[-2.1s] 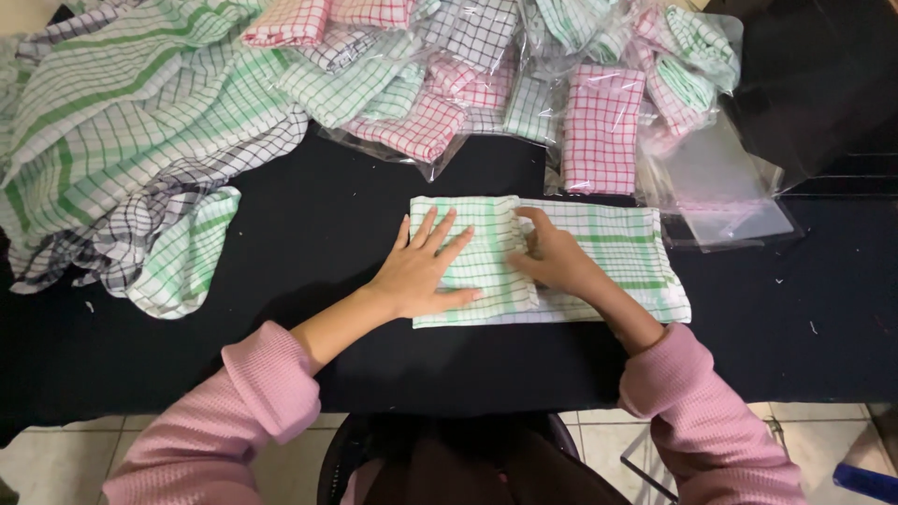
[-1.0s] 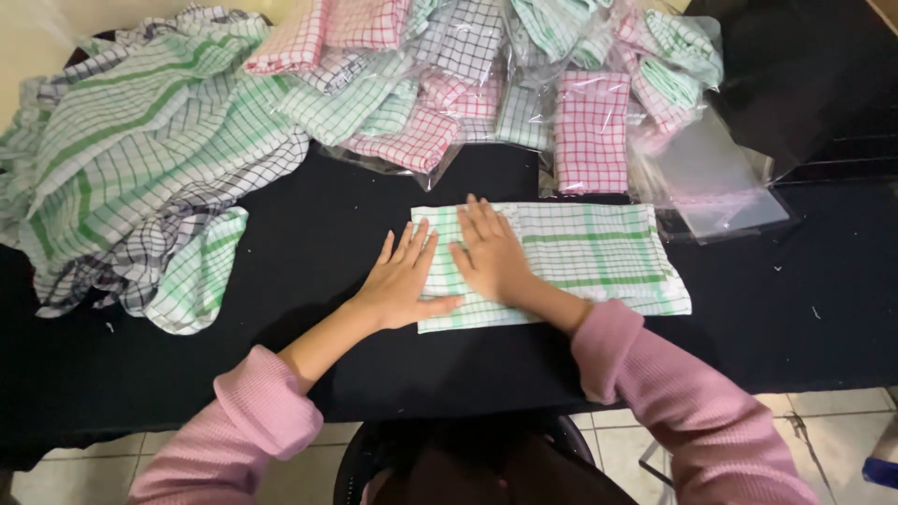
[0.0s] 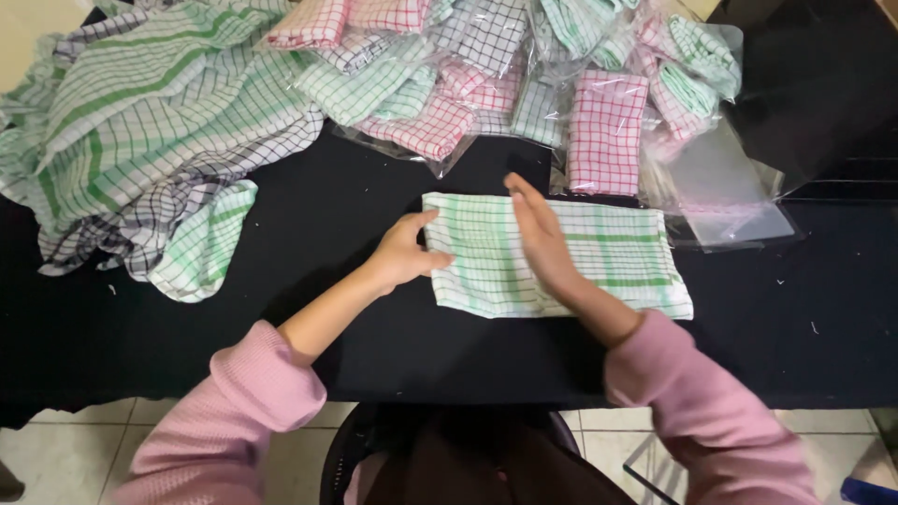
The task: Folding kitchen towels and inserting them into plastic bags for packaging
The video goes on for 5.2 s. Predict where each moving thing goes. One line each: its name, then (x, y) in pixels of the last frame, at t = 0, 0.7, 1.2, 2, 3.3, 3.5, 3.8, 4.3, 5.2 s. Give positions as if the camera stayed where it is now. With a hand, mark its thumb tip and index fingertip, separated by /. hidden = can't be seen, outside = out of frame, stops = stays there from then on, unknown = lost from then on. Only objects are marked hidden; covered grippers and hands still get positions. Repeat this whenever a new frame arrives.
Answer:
green and white checked towel: (556, 258) (587, 247) (582, 242) (585, 254) (586, 251) (556, 254) (569, 244) (583, 246) (574, 251)
left hand: (452, 263)/(436, 216) (580, 219)/(556, 168) (563, 257)/(546, 208) (563, 297)/(552, 226) (532, 269)/(524, 219) (512, 276)/(504, 216) (547, 240)/(535, 194) (578, 283)/(588, 242) (566, 254)/(543, 212)
right hand: (521, 198)/(511, 178) (555, 188)/(517, 183) (595, 191)/(544, 195) (573, 233)/(583, 204) (592, 200)/(585, 179) (551, 205)/(537, 193) (569, 198)/(533, 195) (617, 198)/(575, 206) (585, 237)/(571, 205)

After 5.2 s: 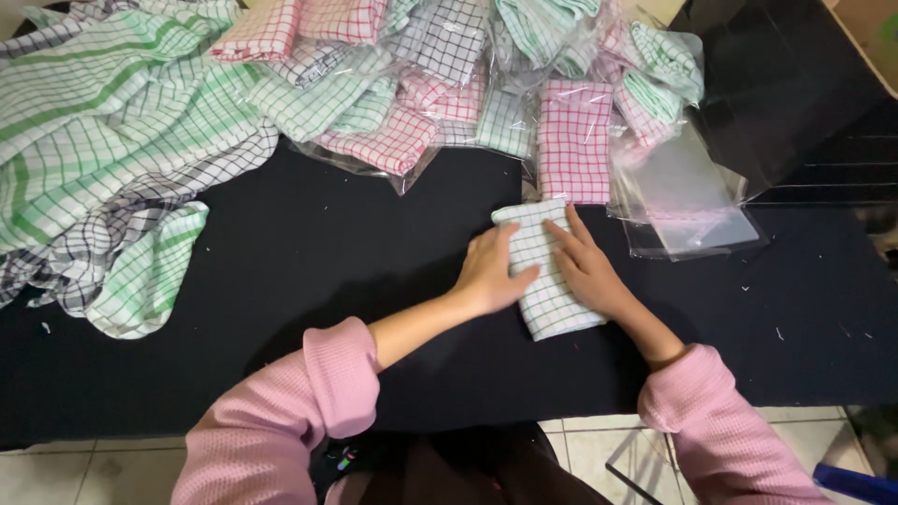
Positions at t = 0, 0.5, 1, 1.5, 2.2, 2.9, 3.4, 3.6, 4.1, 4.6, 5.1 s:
green and white checked towel: (547, 269) (454, 277) (436, 283) (436, 283) (436, 283) (436, 283) (436, 283) (436, 284) (435, 279) (555, 206) (491, 265)
clear plastic bag: hidden hidden hidden (668, 193) (511, 233) (438, 142) (399, 189) (391, 189) (405, 191) (391, 184) (380, 187)
left hand: (539, 273)/(515, 228) (444, 263)/(430, 221) (472, 347)/(496, 293) (471, 348)/(494, 291) (447, 252)/(452, 228) (416, 206)/(403, 198) (405, 209)/(406, 205) (399, 206)/(399, 204) (403, 210)/(408, 208) (382, 194)/(384, 191) (400, 209)/(401, 199)
right hand: (558, 253)/(543, 221) (540, 247)/(534, 221) (642, 212)/(657, 207) (677, 188)/(686, 189) (566, 163)/(546, 194) (502, 192)/(505, 199) (508, 213)/(512, 213) (475, 249)/(494, 221) (463, 241)/(475, 227) (601, 159)/(584, 160) (526, 203)/(519, 208)

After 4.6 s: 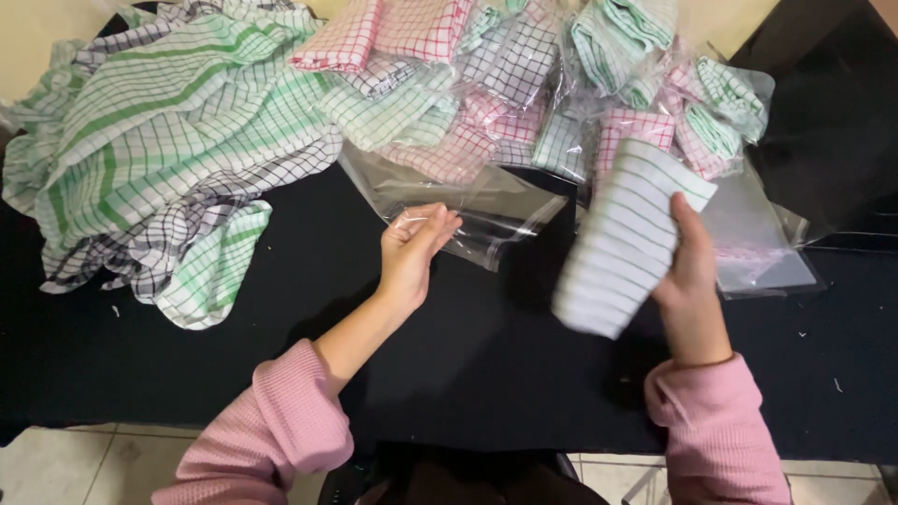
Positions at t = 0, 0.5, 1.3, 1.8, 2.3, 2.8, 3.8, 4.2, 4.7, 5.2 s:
green and white checked towel: (629, 238) (561, 292) (534, 306) (542, 314) (550, 308) (543, 302) (545, 310) (550, 315) (542, 310) (538, 311)
clear plastic bag: (452, 201) (442, 203) (466, 212) (483, 221) (497, 231) (490, 222) stops
left hand: (443, 210)/(444, 206) (460, 226)/(461, 216) (508, 269)/(503, 215) (502, 263)/(511, 217) (504, 264)/(510, 228) (501, 245)/(503, 248) (506, 276)/(486, 207) (518, 294)/(506, 214) (511, 283)/(506, 240) (514, 257)/(512, 252)
right hand: (663, 193)/(642, 191) (582, 230)/(573, 234) (550, 232)/(544, 229) (543, 237)/(539, 243) (555, 236)/(557, 230) (546, 254)/(546, 236) (547, 236)/(536, 231) (537, 242)/(529, 248) (551, 252)/(542, 239) (540, 253)/(560, 259)

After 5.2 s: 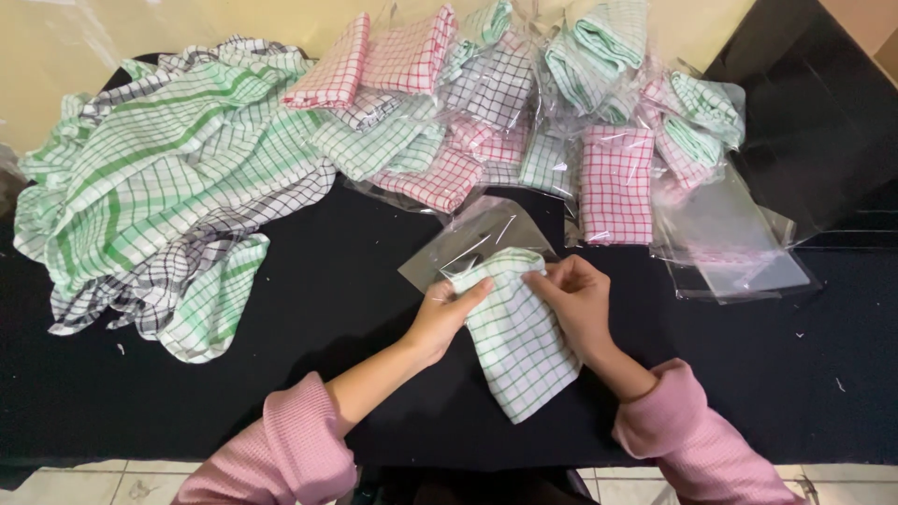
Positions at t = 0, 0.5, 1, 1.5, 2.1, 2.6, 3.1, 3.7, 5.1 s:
green and white checked towel: (516, 334) (518, 337) (498, 317) (507, 320) (493, 290) (476, 268) (479, 244) (474, 280) (490, 310)
clear plastic bag: (474, 250) (480, 249) (467, 245) (479, 247) (460, 238) (424, 241) (413, 240) (452, 285) (499, 324)
left hand: (498, 280)/(498, 274) (504, 289)/(501, 273) (473, 267)/(467, 256) (503, 293)/(495, 278) (464, 257)/(463, 245) (463, 258)/(462, 252) (458, 251)/(458, 242) (489, 311)/(538, 357) (518, 341)/(531, 342)
right hand: (526, 274)/(545, 279) (532, 278)/(544, 285) (545, 275)/(550, 271) (523, 262)/(527, 255) (515, 296)/(505, 272) (555, 239)/(537, 257) (536, 256)/(528, 255) (525, 274)/(533, 263) (535, 269)/(512, 278)

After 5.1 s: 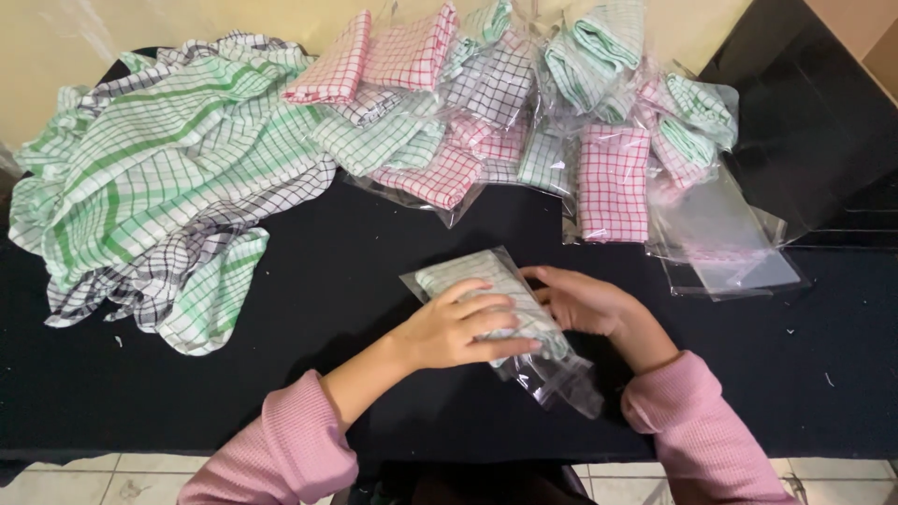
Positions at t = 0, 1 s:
green and white checked towel: (491, 311) (679, 38)
clear plastic bag: (500, 325) (675, 39)
left hand: (520, 342)/(534, 343) (512, 330)/(512, 290)
right hand: (535, 271)/(511, 279) (744, 43)/(719, 35)

